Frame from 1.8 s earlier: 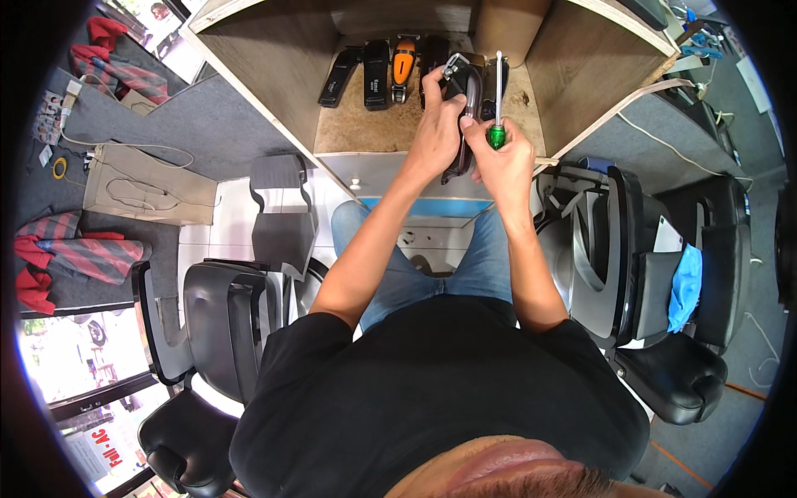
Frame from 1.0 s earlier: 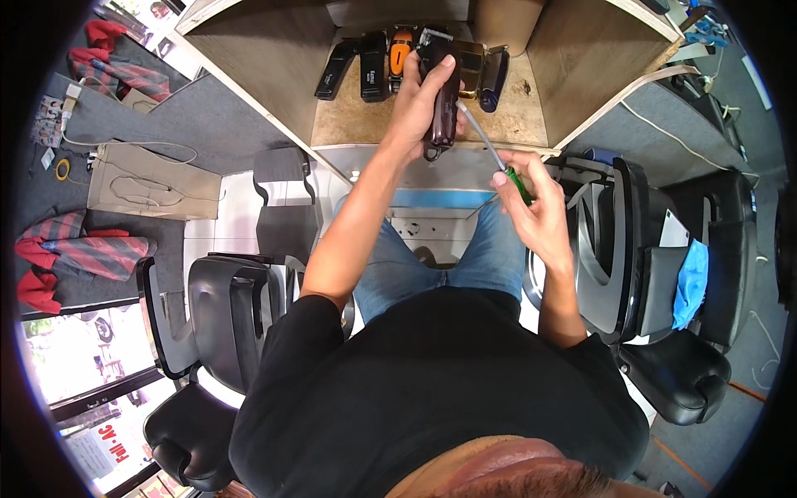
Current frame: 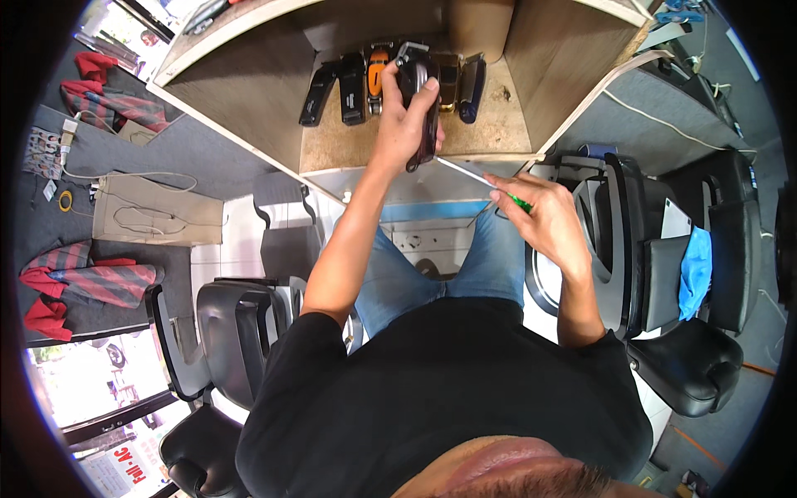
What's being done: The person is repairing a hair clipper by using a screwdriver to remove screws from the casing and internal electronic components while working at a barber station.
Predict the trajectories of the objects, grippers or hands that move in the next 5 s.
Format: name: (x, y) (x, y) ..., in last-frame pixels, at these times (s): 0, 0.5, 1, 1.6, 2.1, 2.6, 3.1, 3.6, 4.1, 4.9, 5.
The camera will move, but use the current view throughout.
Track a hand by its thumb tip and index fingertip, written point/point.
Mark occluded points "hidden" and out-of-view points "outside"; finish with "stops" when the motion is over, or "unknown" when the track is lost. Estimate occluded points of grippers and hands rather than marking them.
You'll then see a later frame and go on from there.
maroon and black hair clipper: (421, 105) (434, 95) (428, 103) (425, 101) (419, 103) (412, 106) (422, 97) (421, 98) (420, 99) stops
green-handled screwdriver: (501, 190) (503, 189) (498, 184) (499, 181) (498, 166) (499, 171) (501, 184) (496, 173) (496, 182) (500, 172) (500, 172)
maroon clipper casing cover: (428, 115) (440, 100) (434, 112) (432, 112) (427, 114) (420, 115) (428, 99) (426, 99) (426, 101) (423, 113) (423, 113)
left hand: (435, 82)/(409, 70) (453, 94)/(423, 66) (450, 92)/(420, 67) (445, 85)/(414, 68) (437, 81)/(410, 74) (414, 75)/(406, 81) (449, 103)/(414, 65) (447, 99)/(413, 72) (442, 99)/(417, 79) (437, 93)/(404, 76) (437, 94)/(404, 76)
right hand: (498, 196)/(490, 176) (515, 198)/(496, 183) (505, 185)/(508, 153) (514, 198)/(512, 165) (530, 179)/(543, 150) (542, 178)/(547, 165) (530, 187)/(509, 179) (519, 200)/(500, 172) (517, 200)/(506, 168) (520, 189)/(504, 146) (520, 189)/(504, 145)

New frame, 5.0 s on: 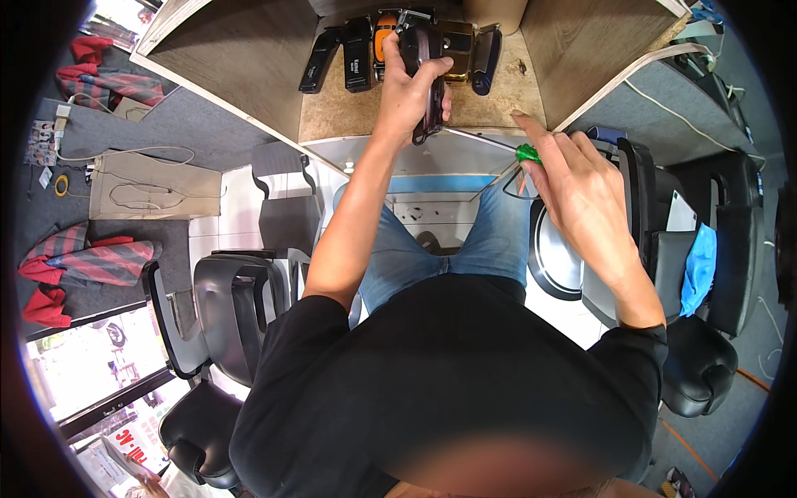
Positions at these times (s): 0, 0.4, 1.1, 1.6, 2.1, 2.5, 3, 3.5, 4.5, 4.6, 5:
green-handled screwdriver: (516, 149) (517, 147) (513, 155) (494, 130) (461, 112) (454, 112) (456, 109) (466, 113) (517, 162) stops
left hand: (450, 63)/(414, 43) (447, 62)/(412, 42) (440, 59)/(408, 50) (432, 57)/(399, 47) (436, 58)/(402, 44) (436, 61)/(399, 42) (435, 58)/(404, 46) (434, 60)/(404, 43) (449, 63)/(411, 44) stops
right hand: (536, 168)/(522, 121) (539, 164)/(527, 118) (528, 174)/(519, 144) (474, 143)/(487, 143) (443, 127)/(451, 129) (443, 129)/(444, 128) (442, 127)/(445, 127) (442, 124)/(448, 128) (517, 178)/(512, 150) stops

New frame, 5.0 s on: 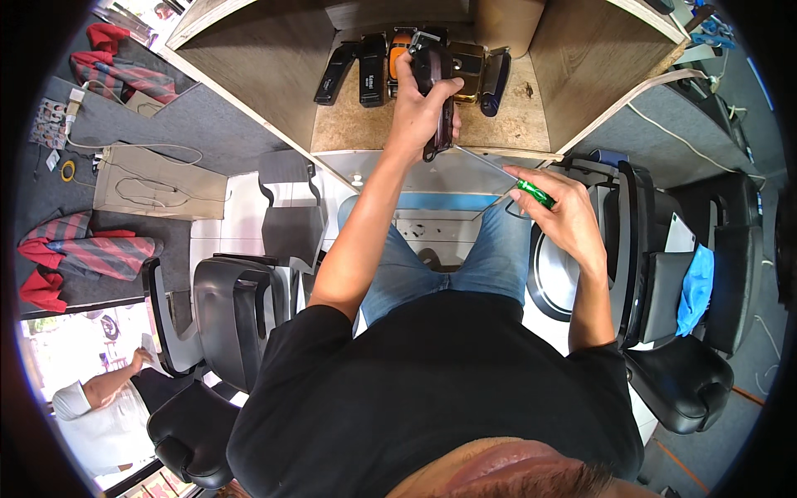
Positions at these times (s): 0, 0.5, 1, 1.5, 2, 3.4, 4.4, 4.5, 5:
green-handled screwdriver: (517, 182) (521, 173) (521, 169) (519, 160) (520, 160) (523, 170) (523, 169) (525, 166) (512, 173)
right hand: (517, 197)/(511, 169) (535, 181)/(536, 145) (544, 179)/(539, 143) (544, 174)/(553, 146) (565, 169)/(582, 142) (554, 178)/(555, 151) (552, 171)/(569, 142) (548, 179)/(567, 140) (534, 182)/(539, 164)

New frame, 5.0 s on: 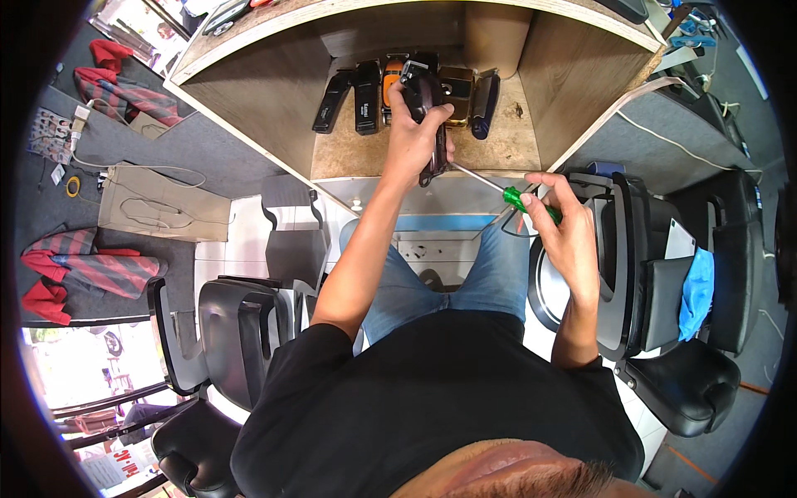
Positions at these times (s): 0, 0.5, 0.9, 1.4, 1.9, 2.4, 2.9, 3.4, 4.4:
green-handled screwdriver: (504, 192) (507, 170) (471, 161) (465, 154) (486, 128) (499, 119) (471, 134) (471, 129) (481, 119)
maroon clipper casing cover: (437, 127) (433, 117) (435, 121) (438, 123) (441, 124) (443, 118) (445, 117) (450, 118) (463, 108)
left hand: (449, 108)/(411, 85) (442, 95)/(414, 89) (445, 98)/(417, 92) (447, 101)/(418, 90) (440, 93)/(419, 90) (418, 83)/(420, 84) (417, 93)/(407, 83) (430, 94)/(405, 81) (418, 87)/(419, 88)
right hand: (526, 200)/(531, 181) (516, 201)/(510, 178) (460, 170)/(473, 163) (455, 168)/(465, 170) (489, 145)/(494, 138) (480, 131)/(488, 133) (452, 150)/(468, 132) (458, 153)/(474, 148) (468, 138)/(479, 141)

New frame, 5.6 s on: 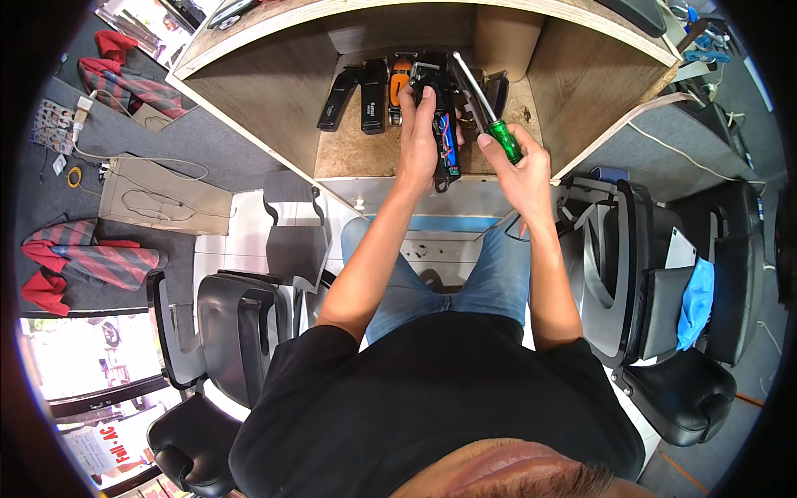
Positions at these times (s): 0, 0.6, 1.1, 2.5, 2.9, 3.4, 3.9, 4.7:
maroon and black hair clipper: (441, 122) (445, 122) (448, 123) (442, 126) (449, 126) (456, 128) (423, 128) (415, 130)
green-handled screwdriver: (493, 121) (525, 140) (525, 136) (483, 116) (492, 106) (505, 102) (491, 102) (489, 118)
maroon clipper casing cover: (476, 107) (519, 111) (510, 117) (505, 90) stops
left hand: (428, 88)/(429, 89) (423, 91)/(443, 103) (424, 90)/(449, 107) (420, 96)/(453, 115) (435, 96)/(448, 99) (455, 102)/(458, 95) (416, 108)/(429, 99) (401, 107)/(408, 90)
right hand: (480, 139)/(491, 143) (514, 152)/(540, 146) (517, 146)/(533, 153) (492, 137)/(496, 122) (505, 130)/(505, 109) (515, 130)/(523, 113) (500, 132)/(508, 109) (511, 136)/(509, 121)

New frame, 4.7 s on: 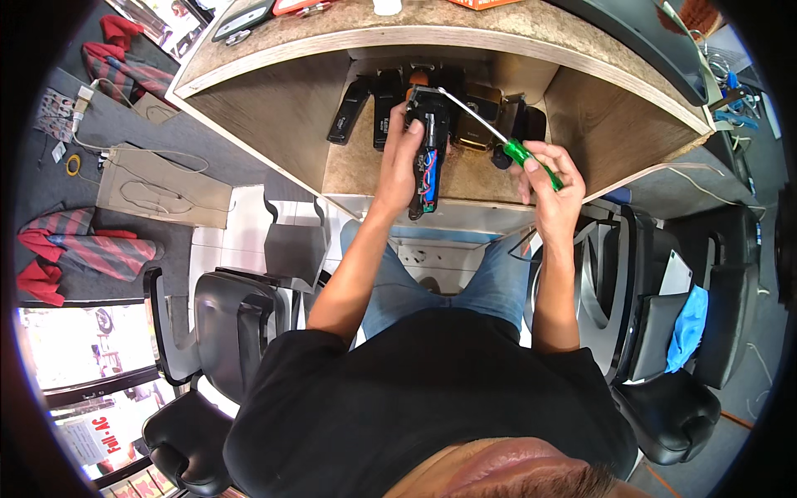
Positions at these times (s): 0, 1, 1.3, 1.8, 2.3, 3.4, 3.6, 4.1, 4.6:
maroon and black hair clipper: (430, 149) (441, 153) (442, 152) (443, 157) stops
green-handled screwdriver: (506, 143) (529, 191) stops
left hand: (418, 126)/(425, 106) (457, 159)/(442, 112) (459, 159)/(444, 112) (465, 168)/(452, 120) (467, 170)/(457, 123) (465, 170)/(457, 123) (465, 171)/(458, 123) (468, 172)/(462, 125) (468, 172)/(464, 129)
right hand: (526, 164)/(526, 147) (549, 212)/(547, 193) (549, 210)/(546, 192) (564, 209)/(555, 199) (561, 205)/(560, 191) (546, 209)/(540, 189) stops

